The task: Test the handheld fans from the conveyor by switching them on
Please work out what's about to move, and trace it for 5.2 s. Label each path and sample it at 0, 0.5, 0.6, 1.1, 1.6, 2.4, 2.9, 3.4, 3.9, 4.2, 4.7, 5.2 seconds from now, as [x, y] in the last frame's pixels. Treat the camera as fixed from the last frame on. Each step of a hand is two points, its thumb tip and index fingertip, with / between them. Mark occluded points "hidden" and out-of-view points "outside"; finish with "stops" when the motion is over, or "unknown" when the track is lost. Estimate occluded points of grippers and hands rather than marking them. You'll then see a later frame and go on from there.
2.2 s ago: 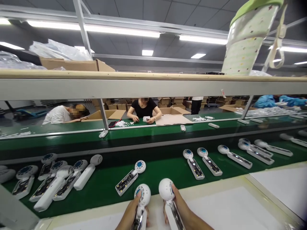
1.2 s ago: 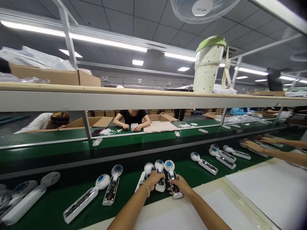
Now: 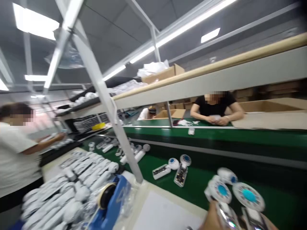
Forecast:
white handheld fan: [224, 210] [228, 217] [225, 215] [233, 217] [236, 217] [235, 218] outside [127, 213] stops
white handheld fan: [259, 219] [255, 217] [251, 219] [259, 220] [259, 221] [258, 220] outside [148, 192] [142, 214] stops
white handheld fan: outside outside outside outside outside outside outside outside [246, 188] [246, 202] [239, 214] [233, 213]
white handheld fan: hidden hidden hidden hidden hidden hidden hidden hidden outside [305, 226] [276, 225] [263, 220]
left hand: [235, 228]/[224, 200] outside/[225, 206] outside/[224, 205] [240, 225]/[228, 204] outside/[230, 206] outside/[230, 205] [197, 202]/outside [159, 190]/[153, 178] [262, 199]/[239, 181] [246, 201]/[231, 187] [234, 212]/[221, 194] [233, 215]/[222, 196]

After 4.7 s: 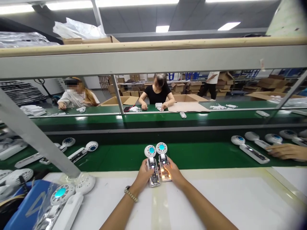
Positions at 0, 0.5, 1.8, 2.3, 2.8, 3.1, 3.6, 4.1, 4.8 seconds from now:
white handheld fan: [153, 166] [150, 167] [147, 169] [146, 171] [147, 174] [145, 173] [89, 219] [98, 191] [98, 191]
white handheld fan: [164, 162] [161, 163] [160, 165] [161, 165] [163, 166] [160, 167] [115, 201] [112, 186] [112, 186]
white handheld fan: [250, 149] [250, 149] [250, 149] [250, 149] [250, 149] [250, 149] [250, 149] [250, 149] [159, 163]
white handheld fan: hidden [266, 145] [266, 145] [266, 145] [266, 145] [266, 145] [266, 145] [222, 148] [170, 160]
left hand: [156, 168]/[152, 160] [155, 169]/[152, 161] [157, 174]/[152, 162] [158, 182]/[152, 165] [158, 179]/[152, 164] [157, 175]/[151, 163] [113, 184]/[109, 180] [183, 151]/[173, 152] [160, 165]/[156, 158]

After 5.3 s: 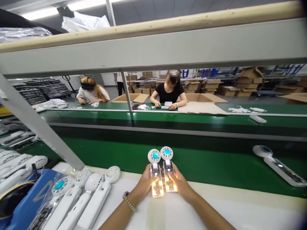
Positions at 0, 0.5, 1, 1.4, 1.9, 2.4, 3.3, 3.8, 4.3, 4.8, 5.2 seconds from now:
white handheld fan: [156, 174] [157, 174] [157, 174] [157, 174] [156, 174] [118, 207] [106, 219] stops
white handheld fan: [169, 170] [169, 170] [169, 170] [169, 171] [169, 171] [148, 200] [126, 204] stops
white handheld fan: [278, 166] [278, 166] [278, 166] [278, 166] [278, 166] [278, 166] [200, 174] [174, 177] [158, 193] [165, 187] [165, 185]
white handheld fan: hidden hidden [304, 164] [304, 164] [304, 164] [304, 164] hidden hidden [175, 182] [178, 181] [177, 180]
left hand: [160, 177]/[158, 166] [160, 177]/[157, 166] [160, 181]/[157, 166] [160, 182]/[157, 166] [160, 182]/[157, 167] [131, 184]/[128, 184] unknown
right hand: [169, 170]/[167, 161] [168, 171]/[168, 161] [168, 174]/[168, 162] [168, 175]/[168, 161] [168, 177]/[169, 162] [143, 182]/[140, 189] unknown

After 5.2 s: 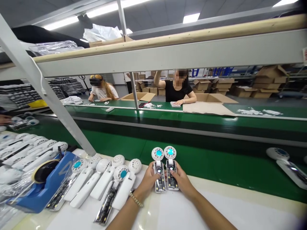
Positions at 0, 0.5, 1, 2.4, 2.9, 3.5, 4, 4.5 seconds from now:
white handheld fan: [159, 170] [159, 169] [159, 170] hidden hidden [138, 197] stops
white handheld fan: [171, 169] [171, 168] [171, 168] [160, 165] [153, 181] stops
white handheld fan: [289, 167] [289, 167] [289, 167] [289, 167] [222, 148] [202, 172] [173, 193] [175, 189]
white handheld fan: hidden [300, 166] [300, 166] [271, 160] [266, 166] [240, 176] [191, 186] [191, 185]
left hand: [162, 174]/[159, 163] [164, 177]/[160, 163] [164, 177]/[160, 164] [177, 178]/[178, 168] [233, 152]/[230, 150] [195, 160]/[196, 170] [177, 189]/[173, 177] [176, 188]/[171, 177]
right hand: [171, 168]/[170, 160] [171, 173]/[170, 159] [171, 173]/[171, 160] [272, 160]/[270, 161] [246, 164]/[243, 163] [226, 171]/[227, 164] [188, 182]/[189, 169] [188, 184]/[187, 171]

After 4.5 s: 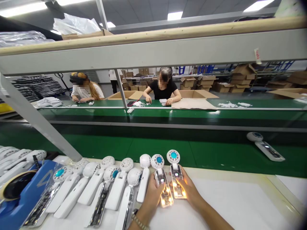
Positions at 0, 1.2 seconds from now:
left hand: [166, 180]/[162, 172] [169, 186]/[165, 173]

